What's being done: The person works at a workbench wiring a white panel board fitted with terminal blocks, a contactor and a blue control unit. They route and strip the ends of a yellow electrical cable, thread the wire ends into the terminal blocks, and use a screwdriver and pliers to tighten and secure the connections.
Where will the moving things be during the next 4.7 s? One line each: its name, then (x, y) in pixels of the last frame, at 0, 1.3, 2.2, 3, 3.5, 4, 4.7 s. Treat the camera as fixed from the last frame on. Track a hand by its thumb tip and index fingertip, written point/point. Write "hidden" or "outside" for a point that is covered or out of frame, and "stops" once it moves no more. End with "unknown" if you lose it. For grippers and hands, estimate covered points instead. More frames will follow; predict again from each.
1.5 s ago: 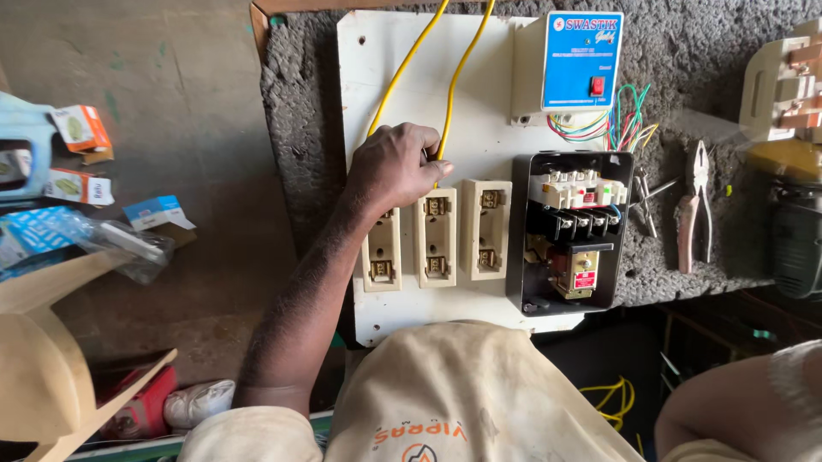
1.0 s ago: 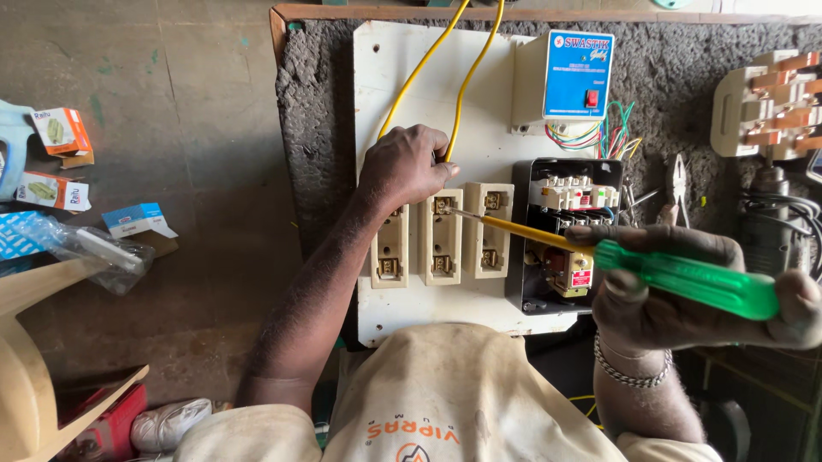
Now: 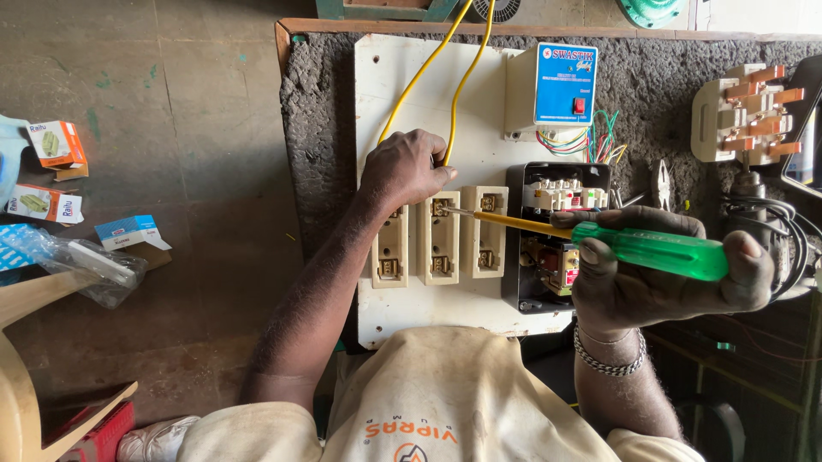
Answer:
green-handled screwdriver: (575, 234) (518, 213) (551, 171) (529, 180) (505, 188) (503, 187) (526, 182)
yellow wire: (464, 80) (498, 67) (480, 70) (492, 43) (512, 41) (505, 49) (501, 48)
left hand: (450, 177)/(434, 170) (443, 159)/(429, 149) (448, 150)/(434, 143) (442, 143)/(427, 137) (432, 144)/(417, 139) stops
right hand: (597, 223)/(734, 247) (537, 209)/(575, 187) (558, 158)/(645, 137) (504, 166)/(591, 146) (479, 178)/(540, 151) (490, 180)/(550, 139) (501, 173)/(589, 131)

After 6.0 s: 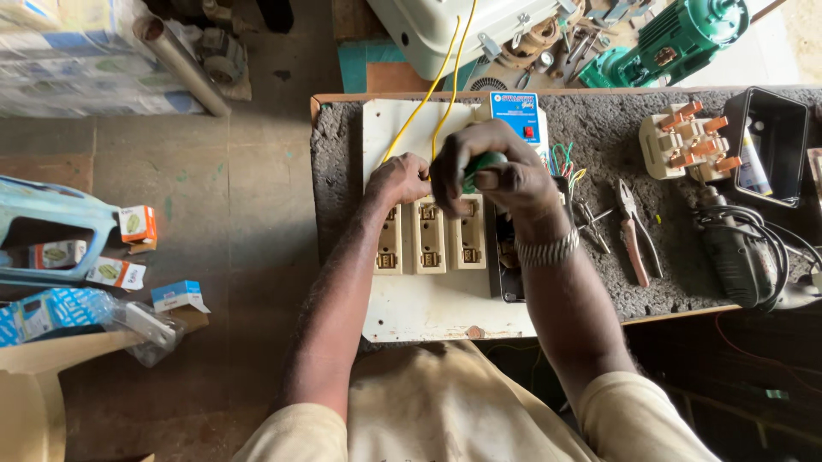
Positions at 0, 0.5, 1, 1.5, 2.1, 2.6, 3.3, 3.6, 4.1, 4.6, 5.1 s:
green-handled screwdriver: (473, 177) (468, 180) (474, 178) (472, 181) (471, 184) (471, 185) (471, 186) (471, 185) (471, 187) (476, 164) (485, 166)
left hand: (435, 189)/(424, 184) (442, 182)/(432, 165) (446, 195)/(445, 177) (446, 198)/(444, 180) (446, 199)/(442, 180) (444, 199)/(441, 181) (444, 199)/(440, 181) (445, 198)/(441, 181) (449, 194)/(442, 180) (465, 190)/(462, 177) (470, 198)/(465, 183)
right hand: (484, 178)/(465, 189) (504, 127)/(487, 151) (519, 115)/(504, 138) (513, 118)/(501, 141) (516, 120)/(503, 143) (517, 120)/(505, 143) (519, 122)/(507, 146) (520, 124)/(506, 147) (523, 128)/(502, 150) (470, 156)/(480, 111) (475, 180)/(509, 141)

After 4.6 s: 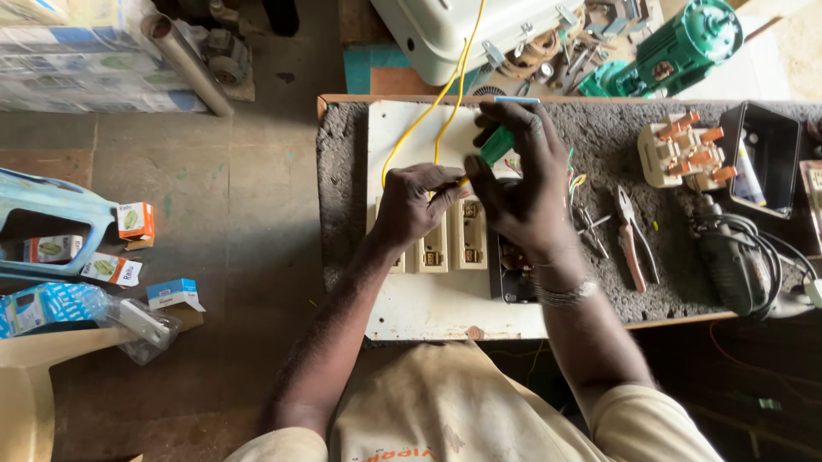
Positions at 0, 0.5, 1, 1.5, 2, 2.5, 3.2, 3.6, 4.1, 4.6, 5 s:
green-handled screwdriver: (480, 164) (489, 167) (468, 170) (471, 175) (482, 177) (469, 187) (478, 193) (487, 183) (462, 193) (482, 192) (481, 168)
left hand: (467, 191)/(465, 178) (473, 199)/(468, 184) (467, 196)/(467, 184) (462, 191)/(471, 187) (468, 196)/(474, 201) (465, 205)/(466, 214) (461, 199)/(471, 216) (464, 193)/(466, 217) (458, 195)/(464, 217) (466, 193)/(474, 214) (447, 196)/(459, 180)
right hand: (476, 155)/(487, 111) (480, 178)/(514, 142) (474, 185)/(490, 134) (487, 159)/(526, 141) (504, 168)/(528, 149) (520, 151)/(487, 178) (534, 147)/(506, 178) (516, 170)/(512, 186) (497, 154)/(483, 179) (536, 133)/(515, 165) (536, 107)/(517, 137)

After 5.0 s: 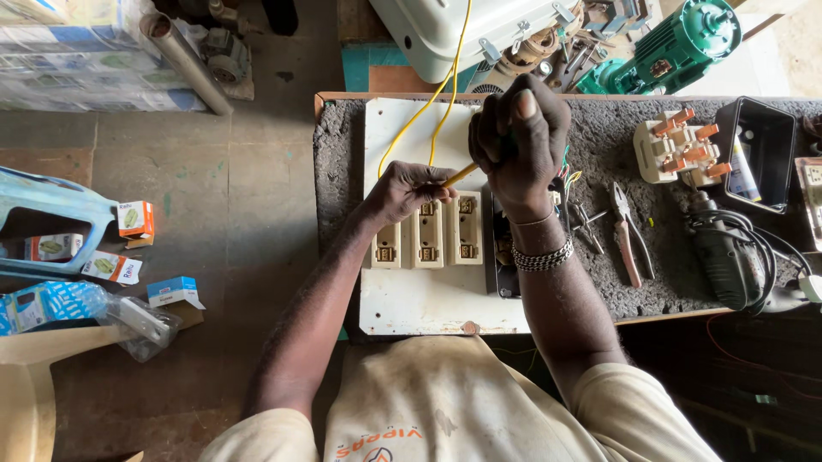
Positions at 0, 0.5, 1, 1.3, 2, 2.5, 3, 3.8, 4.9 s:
green-handled screwdriver: (477, 164) (471, 172) (470, 172) (464, 180) (451, 183) (452, 183) (460, 180) (543, 174) hidden
yellow wire: (455, 87) (455, 87) (455, 87) (455, 87) (455, 87) (455, 87) (455, 87) (452, 89) (482, 94)
left hand: (444, 193)/(456, 177) (446, 200)/(453, 188) (446, 204)/(446, 195) (446, 206)/(447, 195) (451, 202)/(455, 198) (453, 202)/(450, 205) (453, 204)/(452, 203) (433, 178)/(435, 169) (429, 166)/(410, 166)
right hand: (528, 102)/(510, 133) (506, 118)/(493, 142) (517, 138)/(484, 163) (498, 149)/(482, 175) (492, 131)/(493, 158) (488, 117)/(480, 152) (517, 120)/(498, 161) (595, 146)/(568, 131) (429, 162)/(427, 148)

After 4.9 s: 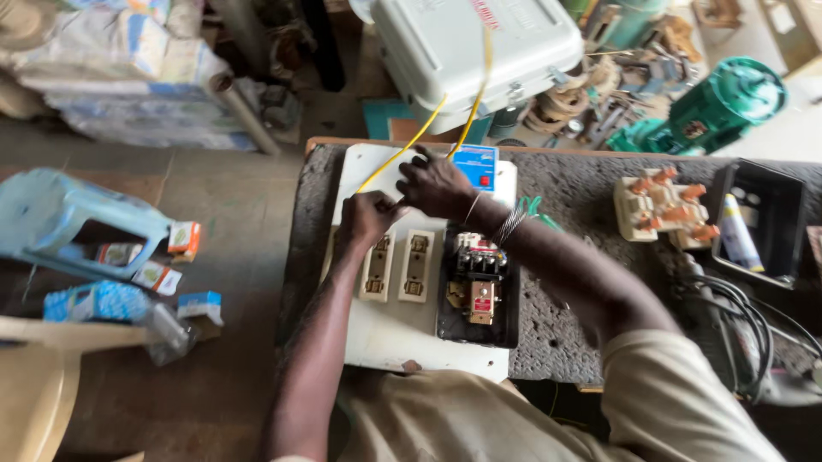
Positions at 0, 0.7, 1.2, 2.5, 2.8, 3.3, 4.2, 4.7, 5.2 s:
yellow wire: (459, 144) (503, 219) (502, 230) (495, 232) (496, 232) (497, 235) (498, 235) (499, 237) (500, 225)
left hand: (409, 207)/(392, 206) (398, 221)/(378, 219) (395, 238)/(366, 221) (390, 242)/(351, 199) (389, 240)/(347, 193) (386, 243)/(344, 197) (384, 244)/(345, 200) (385, 245)/(346, 200) (401, 230)/(384, 190)
right hand: (404, 203)/(404, 190) (476, 223)/(488, 227) (498, 234)/(513, 241) (512, 257)/(511, 247) (511, 258)/(510, 247) (510, 256)/(508, 248) (513, 258)/(507, 245) (516, 256)/(508, 244) (516, 240)/(517, 218)

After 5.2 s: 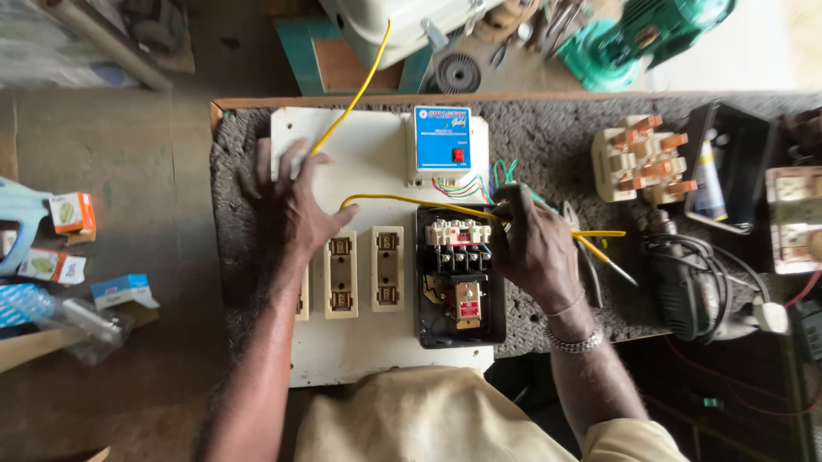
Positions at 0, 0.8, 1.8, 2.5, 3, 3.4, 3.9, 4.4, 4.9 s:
yellow wire: (482, 214) (471, 213) (467, 208) (474, 192) (484, 206) (489, 210) stops
pink-handled pliers: (579, 241) (579, 241) (614, 306) (560, 264) (525, 247) (511, 249) stops
left hand: (358, 210)/(329, 165) (463, 222)/(461, 212) (457, 212)/(448, 216) (466, 199)/(456, 204) (473, 213)/(465, 215) (478, 221)/(475, 214) stops
right hand: (497, 223)/(499, 200) (489, 279)/(499, 266) (623, 312)/(613, 289) (546, 317)/(537, 274) (526, 313)/(508, 255) (517, 310)/(492, 251) (514, 310)/(488, 251) (514, 316)/(489, 256) (513, 315)/(488, 258)

